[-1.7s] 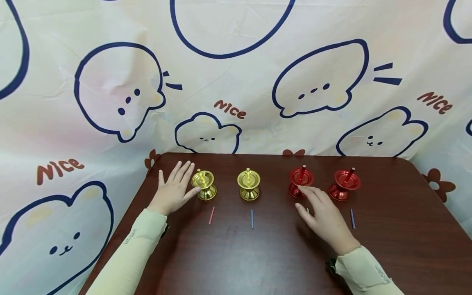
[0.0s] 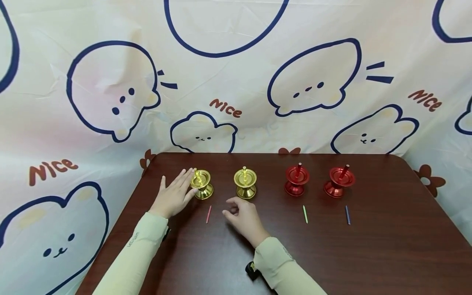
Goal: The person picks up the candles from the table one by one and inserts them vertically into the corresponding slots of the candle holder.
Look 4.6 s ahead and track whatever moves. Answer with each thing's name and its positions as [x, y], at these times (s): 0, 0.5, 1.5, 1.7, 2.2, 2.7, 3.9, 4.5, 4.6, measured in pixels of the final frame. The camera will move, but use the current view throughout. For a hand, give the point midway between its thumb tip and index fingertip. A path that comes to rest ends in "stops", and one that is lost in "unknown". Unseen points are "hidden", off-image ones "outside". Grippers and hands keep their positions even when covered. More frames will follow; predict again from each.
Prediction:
thin pink candle: [209, 214] [209, 214] [208, 216] [209, 212] [210, 210] [213, 206] [217, 198] [216, 192] [216, 190]
right hand: [220, 207] [211, 212] [204, 213] [206, 212] [208, 214] [209, 207] [212, 193] [210, 187] [210, 185]

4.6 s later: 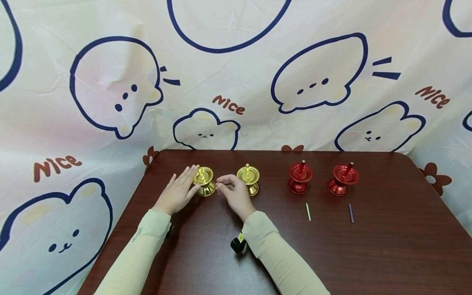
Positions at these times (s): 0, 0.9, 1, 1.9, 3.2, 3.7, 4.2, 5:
thin pink candle: [218, 188] [216, 173] [216, 173] [207, 165] [198, 160] stops
right hand: [212, 183] [210, 169] [209, 168] [201, 161] [191, 158] stops

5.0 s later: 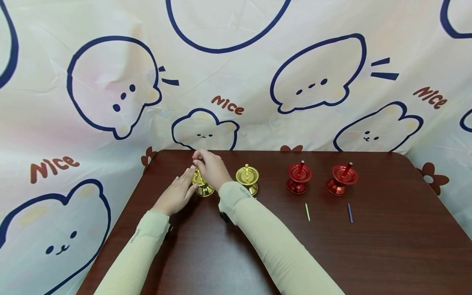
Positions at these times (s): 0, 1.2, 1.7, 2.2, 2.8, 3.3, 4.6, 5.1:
right hand: [189, 160] [192, 160] [202, 161] [212, 170] [232, 177] [244, 183] [247, 207] [246, 211]

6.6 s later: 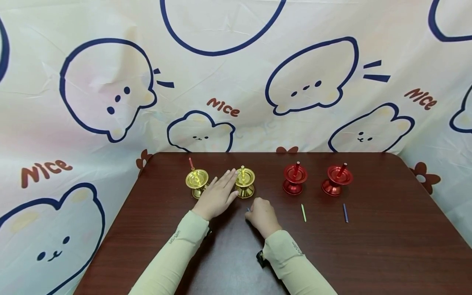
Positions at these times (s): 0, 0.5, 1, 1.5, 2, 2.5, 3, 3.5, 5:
thin blue candle: [249, 211] [249, 210] [252, 210] [255, 212] [256, 209] [258, 202] [259, 194] [260, 185] [254, 168]
right hand: [247, 216] [245, 214] [248, 212] [252, 207] [249, 204] [251, 197] [254, 189] [256, 179] [249, 162]

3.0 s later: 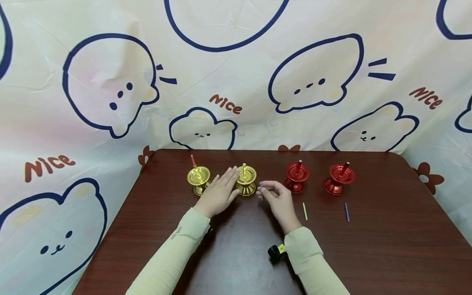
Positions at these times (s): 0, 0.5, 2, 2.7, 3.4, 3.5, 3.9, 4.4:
thin blue candle: [261, 192] [262, 183] [256, 165] [254, 160] [251, 157] [251, 158] [247, 156] [245, 158]
right hand: [256, 186] [257, 177] [251, 160] [249, 155] [246, 153] [245, 153] [243, 152] [240, 152]

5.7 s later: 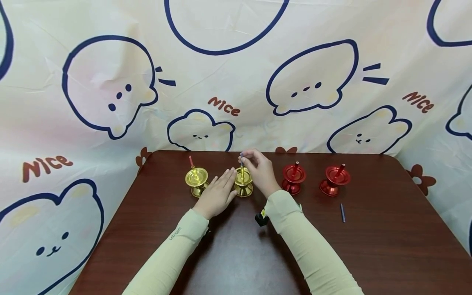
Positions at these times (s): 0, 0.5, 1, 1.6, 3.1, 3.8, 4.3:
right hand: [236, 156] [238, 155] [251, 157] [271, 171] [297, 196] [298, 208] [297, 210]

